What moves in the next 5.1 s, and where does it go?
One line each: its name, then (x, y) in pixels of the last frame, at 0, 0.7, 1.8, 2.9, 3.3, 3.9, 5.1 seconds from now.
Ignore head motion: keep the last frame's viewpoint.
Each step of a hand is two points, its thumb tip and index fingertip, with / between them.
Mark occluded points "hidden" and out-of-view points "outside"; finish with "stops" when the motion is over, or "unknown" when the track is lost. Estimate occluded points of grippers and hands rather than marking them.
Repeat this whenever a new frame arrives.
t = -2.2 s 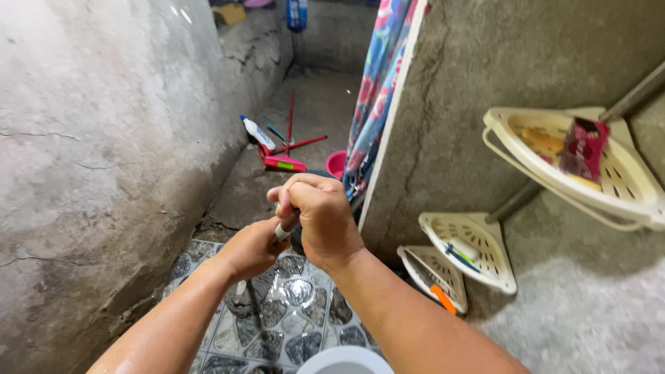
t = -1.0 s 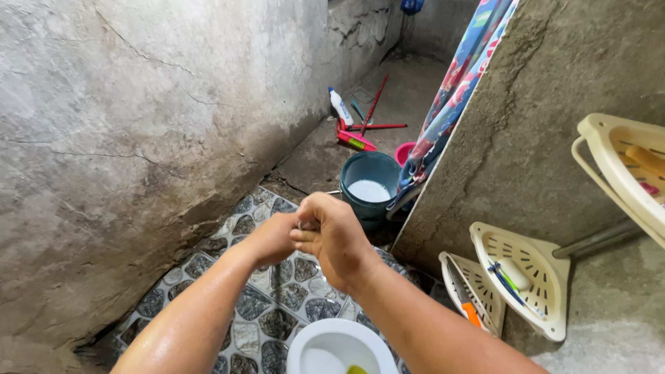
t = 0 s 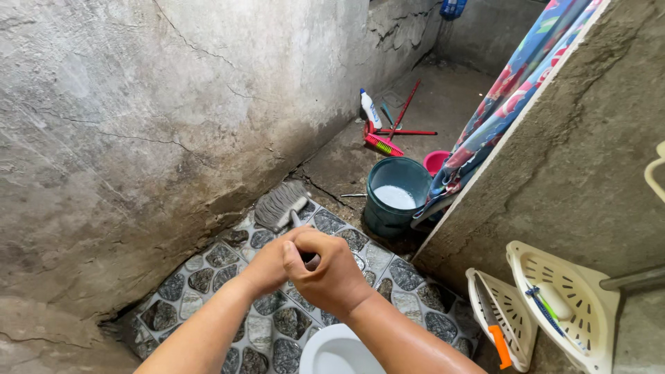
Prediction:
grey string mop with long handle: (295, 219) (310, 199) (327, 230) (295, 200) (326, 226) (324, 180) (283, 201)
left hand: (312, 257)/(317, 245) (333, 217)/(341, 212) (345, 253)/(356, 244) (328, 231)/(328, 225) (360, 245)/(363, 239) (311, 196)/(309, 208) (305, 237)/(307, 219)
right hand: (287, 247)/(299, 259) (329, 206)/(325, 205) (341, 254)/(339, 258) (330, 236)/(329, 238) (362, 252)/(358, 252) (294, 181)/(305, 181) (303, 244)/(298, 239)

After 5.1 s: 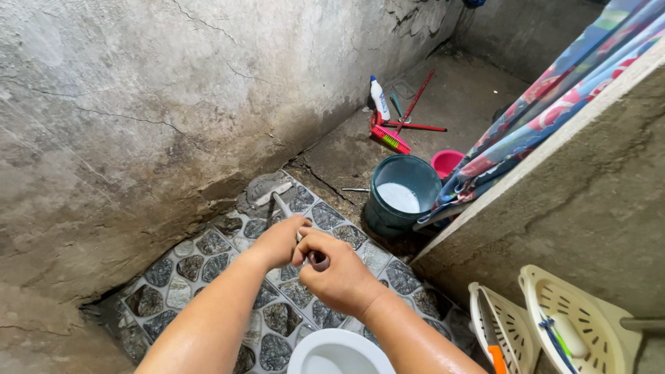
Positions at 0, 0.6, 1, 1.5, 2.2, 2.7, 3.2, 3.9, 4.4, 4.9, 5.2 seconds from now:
grey string mop with long handle: (285, 209) (282, 235) (276, 217) (290, 221) (362, 249) (325, 208) (360, 249) (316, 216) (369, 267) (390, 265) (351, 225)
left hand: (304, 246)/(308, 225) (309, 263)/(310, 254) (295, 251)/(293, 240) (311, 256)/(307, 247) (371, 277)/(378, 261) (335, 238)/(335, 229) (381, 283)/(378, 266) (328, 255)/(332, 237) (403, 293)/(400, 284) (413, 303)/(420, 286) (374, 257)/(379, 242)
right hand: (304, 268)/(299, 261) (320, 307)/(318, 298) (298, 283)/(299, 278) (297, 277)/(303, 274) (377, 291)/(372, 284) (341, 261)/(341, 255) (409, 314)/(406, 307) (338, 275)/(336, 272) (435, 343)/(431, 334) (461, 350)/(456, 343) (402, 290)/(398, 284)

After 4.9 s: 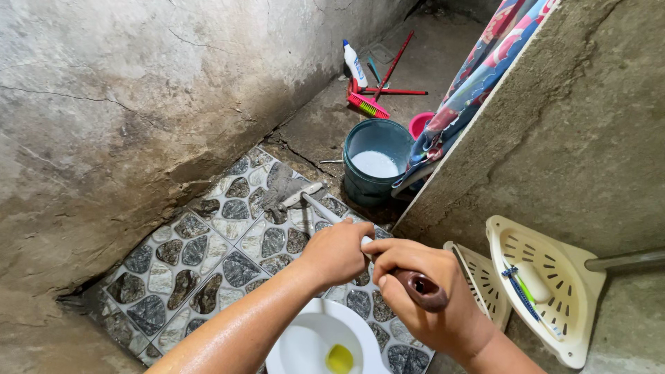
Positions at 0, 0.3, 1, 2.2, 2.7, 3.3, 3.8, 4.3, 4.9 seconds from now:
grey string mop with long handle: (328, 214) (293, 181) (261, 173) (237, 185) (243, 255) (202, 203) (204, 238) (212, 238) (165, 206)
left hand: (362, 253)/(371, 237) (327, 215)/(333, 199) (303, 203)/(296, 195) (277, 217)/(274, 203) (296, 288)/(292, 272) (255, 228)/(246, 220) (260, 273)/(259, 253) (259, 271)/(258, 258) (218, 225)/(221, 218)
right hand: (385, 283)/(382, 278) (336, 236)/(333, 231) (287, 210)/(283, 204) (260, 233)/(256, 228) (272, 343)/(269, 335) (227, 247)/(221, 243) (234, 308)/(228, 303) (242, 302)/(238, 296) (189, 234)/(183, 229)

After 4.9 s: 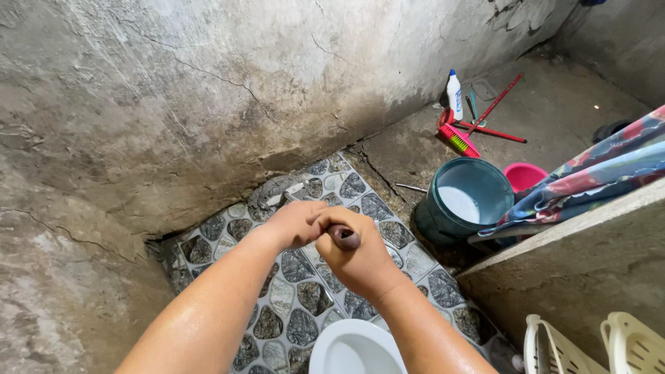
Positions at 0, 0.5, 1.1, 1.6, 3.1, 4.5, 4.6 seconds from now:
grey string mop with long handle: (292, 199) (312, 220) (315, 244) (292, 214) (283, 242) (273, 262) (281, 270)
left hand: (322, 226)/(325, 220) (333, 263)/(330, 242) (331, 246)/(346, 251) (304, 243)/(321, 223) (318, 283)/(313, 268) (321, 307)/(317, 293) (327, 324)/(327, 307)
right hand: (323, 240)/(318, 233) (328, 290)/(326, 286) (343, 293)/(346, 291) (306, 244)/(309, 247) (304, 310)/(303, 306) (304, 352)/(304, 345) (321, 373)/(320, 365)

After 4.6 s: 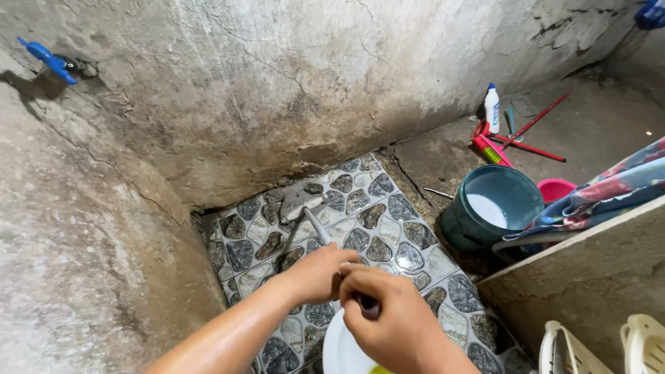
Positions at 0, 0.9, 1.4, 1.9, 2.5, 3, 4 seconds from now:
grey string mop with long handle: (321, 232) (316, 205) (316, 223) (322, 222) (314, 198) (298, 234) (271, 238)
left hand: (354, 288)/(355, 275) (348, 247)/(345, 236) (342, 270)/(340, 266) (347, 267)/(343, 256) (340, 233)/(336, 226) (341, 282)/(332, 271) (317, 291)/(307, 277)
right hand: (354, 310)/(353, 305) (338, 249)/(336, 249) (330, 281)/(330, 277) (341, 276)/(339, 274) (329, 242)/(326, 240) (336, 302)/(336, 296) (317, 315)/(314, 307)

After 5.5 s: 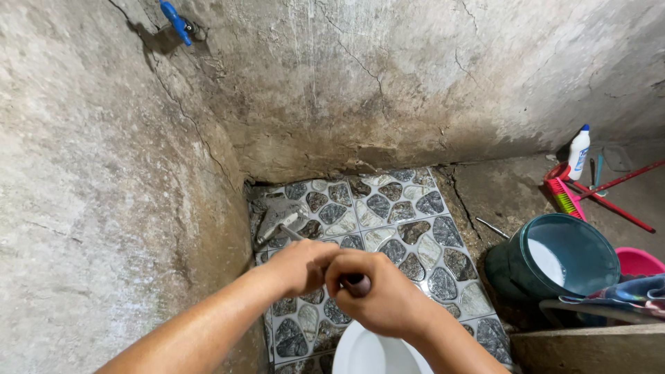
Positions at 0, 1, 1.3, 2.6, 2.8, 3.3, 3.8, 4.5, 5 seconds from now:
grey string mop with long handle: (297, 237) (283, 241) (284, 226) (291, 207) (279, 188) (282, 209) (287, 225) (319, 276) (274, 249)
left hand: (334, 273)/(342, 262) (328, 277)/(325, 271) (330, 259)/(333, 252) (329, 234)/(336, 229) (319, 200)/(328, 203) (333, 224)/(333, 224) (329, 252)/(323, 257) (318, 282)/(322, 266) (321, 275)/(324, 275)
right hand: (342, 296)/(335, 294) (317, 298)/(313, 293) (320, 268)/(312, 266) (328, 249)/(320, 249) (311, 208)/(308, 200) (334, 252)/(316, 246) (318, 319)/(313, 286) (307, 317)/(283, 308) (312, 303)/(302, 303)

